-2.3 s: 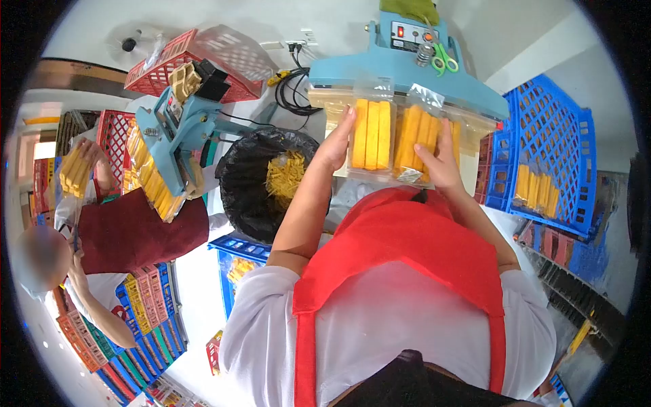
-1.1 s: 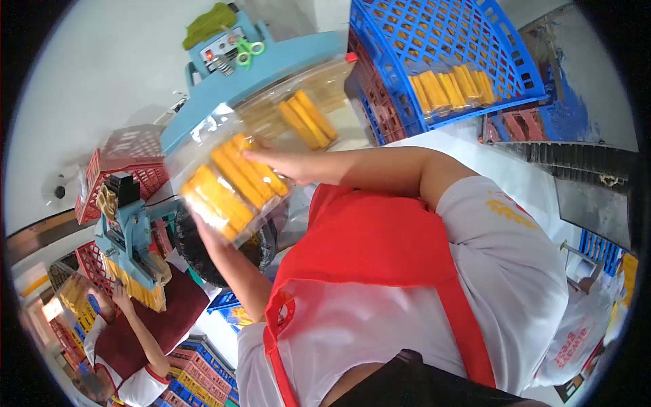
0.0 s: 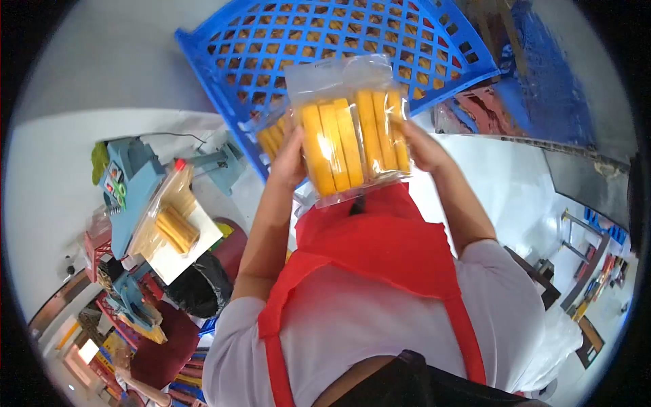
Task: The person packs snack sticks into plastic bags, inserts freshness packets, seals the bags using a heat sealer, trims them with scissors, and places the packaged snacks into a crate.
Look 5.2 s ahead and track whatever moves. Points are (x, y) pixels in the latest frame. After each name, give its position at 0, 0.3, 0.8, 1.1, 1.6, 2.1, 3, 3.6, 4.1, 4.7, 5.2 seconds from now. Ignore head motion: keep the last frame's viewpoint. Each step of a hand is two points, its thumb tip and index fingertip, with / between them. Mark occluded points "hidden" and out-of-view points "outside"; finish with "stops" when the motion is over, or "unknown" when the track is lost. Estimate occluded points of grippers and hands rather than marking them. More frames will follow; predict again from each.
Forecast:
clear bag of yellow snack sticks: (331, 143) (395, 103) (417, 82) (411, 78) (411, 78) (411, 78) (411, 78) (411, 78) (411, 78) hidden hidden
clear bag of yellow snack sticks: (382, 130) (443, 80) (437, 50) (434, 57) (429, 67) (427, 74) (431, 65) (433, 59) (433, 59) hidden hidden
clear bag of yellow snack sticks: (176, 229) (176, 229) (176, 229) (176, 229) (176, 229) (172, 231) (444, 39) (456, 47) (457, 50) hidden hidden
left hand: (305, 124)/(315, 112) (389, 70)/(396, 70) (417, 58)/(373, 58) (411, 74)/(381, 52) (389, 71)/(371, 64) (169, 192)/(142, 206) (457, 29)/(456, 27) (462, 51)/(461, 46) (313, 175)/(321, 176) (303, 330)/(307, 329) (251, 340)/(256, 337)
right hand: (396, 120)/(379, 108) (459, 73)/(438, 69) (445, 41)/(436, 35) (436, 63)/(441, 37) (432, 60)/(438, 46) (431, 64)/(438, 50) (472, 56)/(464, 57) (469, 61)/(470, 56) (431, 54)/(433, 46) (217, 292)/(226, 274) (168, 276)/(162, 264)

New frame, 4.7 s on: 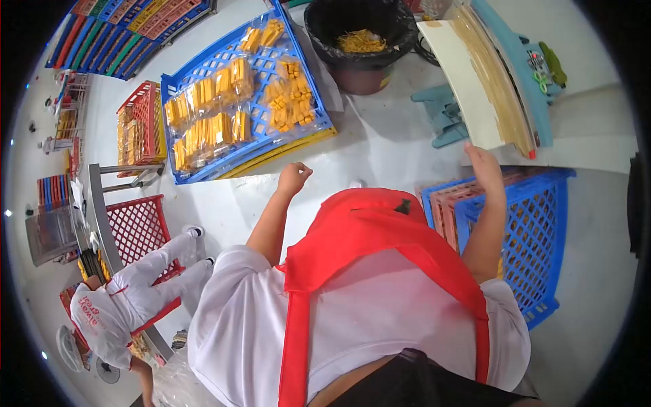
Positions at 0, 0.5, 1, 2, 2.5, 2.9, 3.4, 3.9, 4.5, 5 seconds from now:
clear bag of yellow snack sticks: hidden hidden hidden hidden (283, 4) outside outside outside outside outside
left hand: (311, 171)/(307, 174) (297, 85)/(294, 91) (293, 69)/(292, 67) (268, 51)/(266, 53) outside outside outside unknown
right hand: (468, 144)/(469, 157) (481, 78)/(484, 73) (479, 70)/(482, 71) (494, 36)/(497, 32) (486, 13)/(486, 11) outside (494, 12)/(470, 2) outside outside outside

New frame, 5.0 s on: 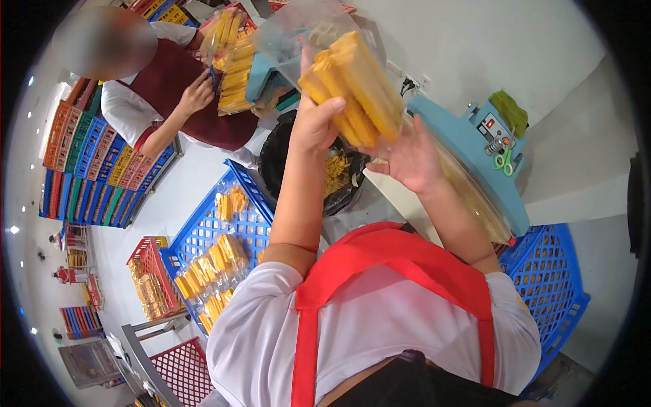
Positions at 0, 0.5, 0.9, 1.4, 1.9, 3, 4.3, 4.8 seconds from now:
clear bag of yellow snack sticks: (352, 90) (369, 93) (342, 103) (346, 126) (336, 122) (414, 166) (422, 190) (420, 195)
left hand: (344, 100)/(313, 53) (338, 94)/(331, 63) (335, 112)/(313, 74) (320, 140)/(347, 109) (318, 120)/(337, 111) (401, 160)/(405, 153) (423, 160)/(424, 150) (454, 184)/(460, 174)
right hand: (417, 116)/(376, 116) (404, 108)/(372, 104) (385, 108)/(368, 94) (371, 104)/(367, 77) (343, 84)/(322, 96) (431, 169)/(428, 164) (444, 171)/(452, 158) (442, 190)/(437, 196)

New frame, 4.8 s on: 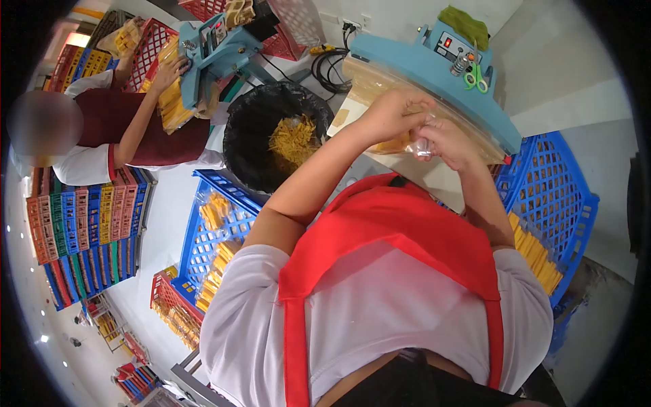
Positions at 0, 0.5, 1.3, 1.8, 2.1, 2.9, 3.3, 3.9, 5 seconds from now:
clear bag of yellow snack sticks: (393, 142) (397, 124) (389, 146) (369, 148) (366, 151) (368, 153) (385, 148) (371, 100) (354, 92)
left hand: (427, 120)/(430, 106) (382, 123)/(388, 116) (377, 110)/(378, 104) (355, 116)/(362, 110) (354, 120)/(356, 113) (356, 127)/(360, 117) (379, 126)/(375, 113) (377, 74)/(374, 69) (324, 103)/(320, 97)
right hand: (416, 130)/(412, 138) (422, 120)/(421, 98) (401, 106)/(403, 92) (368, 99)/(366, 89) (360, 117)/(361, 118) (371, 120)/(372, 124) (400, 115)/(399, 118) (391, 93)/(391, 90) (362, 89)/(374, 78)

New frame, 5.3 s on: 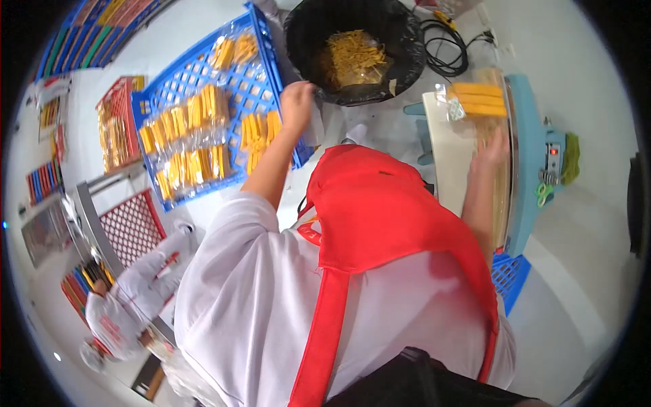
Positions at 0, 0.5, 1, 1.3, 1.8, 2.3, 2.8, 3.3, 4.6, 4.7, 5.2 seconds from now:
clear bag of yellow snack sticks: (253, 132) (253, 132) (240, 130) (297, 86) (525, 89) (590, 129) (590, 105) (572, 125) (532, 171) (519, 169) (507, 190)
left hand: (309, 87)/(309, 87) (252, 164)/(244, 154) (223, 121)/(225, 121) (279, 76)/(279, 78) unknown
right hand: (496, 131)/(502, 133) (434, 137)/(434, 131) (427, 143)/(424, 137) (438, 78)/(433, 62) (552, 155)/(537, 112) (584, 198)/(580, 156) (592, 207)/(605, 175) (581, 191)/(587, 165) (550, 207)/(560, 177) (527, 200)/(538, 177) (529, 217)/(528, 208)

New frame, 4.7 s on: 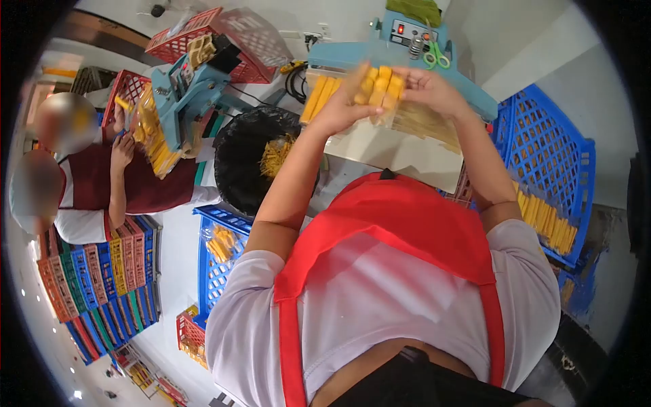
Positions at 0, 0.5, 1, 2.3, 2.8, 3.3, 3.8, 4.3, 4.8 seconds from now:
clear bag of yellow snack sticks: (379, 92) (395, 110) (400, 131) (398, 149) (392, 154) (403, 142) (394, 118) (368, 110) (361, 109)
left hand: (378, 108)/(366, 61) (377, 98)/(379, 89) (386, 97)/(390, 94) (376, 122)/(383, 115) (381, 124)/(383, 116) (398, 114)/(395, 108) (390, 88)/(382, 85) (334, 152)/(333, 144) (263, 270)/(272, 272)
right hand: (400, 97)/(386, 74) (420, 98)/(414, 94) (411, 112)/(407, 109) (405, 111)/(406, 97) (394, 122)/(391, 125) (417, 112)/(416, 114) (401, 113)/(402, 108) (377, 101)/(378, 94) (367, 99)/(366, 98)

